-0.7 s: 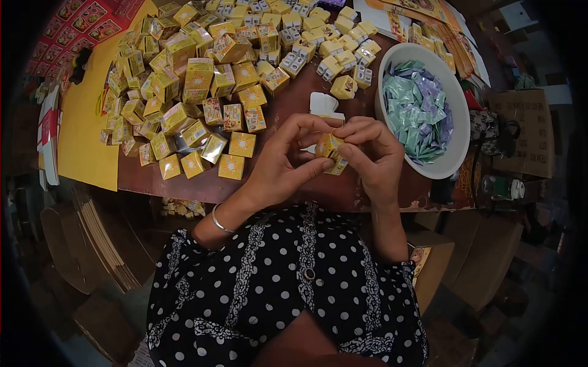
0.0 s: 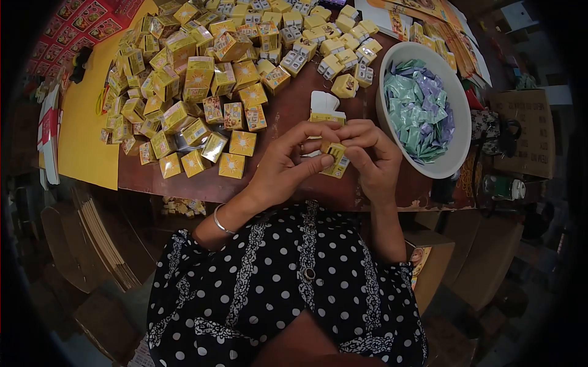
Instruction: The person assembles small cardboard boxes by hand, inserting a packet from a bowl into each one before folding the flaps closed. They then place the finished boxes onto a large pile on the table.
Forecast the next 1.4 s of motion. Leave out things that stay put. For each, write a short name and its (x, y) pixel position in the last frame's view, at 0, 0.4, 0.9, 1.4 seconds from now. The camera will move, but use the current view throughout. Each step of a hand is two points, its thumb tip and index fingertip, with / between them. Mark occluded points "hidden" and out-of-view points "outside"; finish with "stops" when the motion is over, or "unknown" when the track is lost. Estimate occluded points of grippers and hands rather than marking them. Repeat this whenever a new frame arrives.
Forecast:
small yellow cardboard box: (334, 159) (274, 113) (258, 153) hidden
left hand: (330, 162)/(335, 136) (293, 133)/(296, 120) (235, 99)/(212, 71) (305, 137)/(305, 118)
right hand: (343, 150)/(347, 147) (348, 146)/(341, 127) (396, 68)/(391, 63) outside

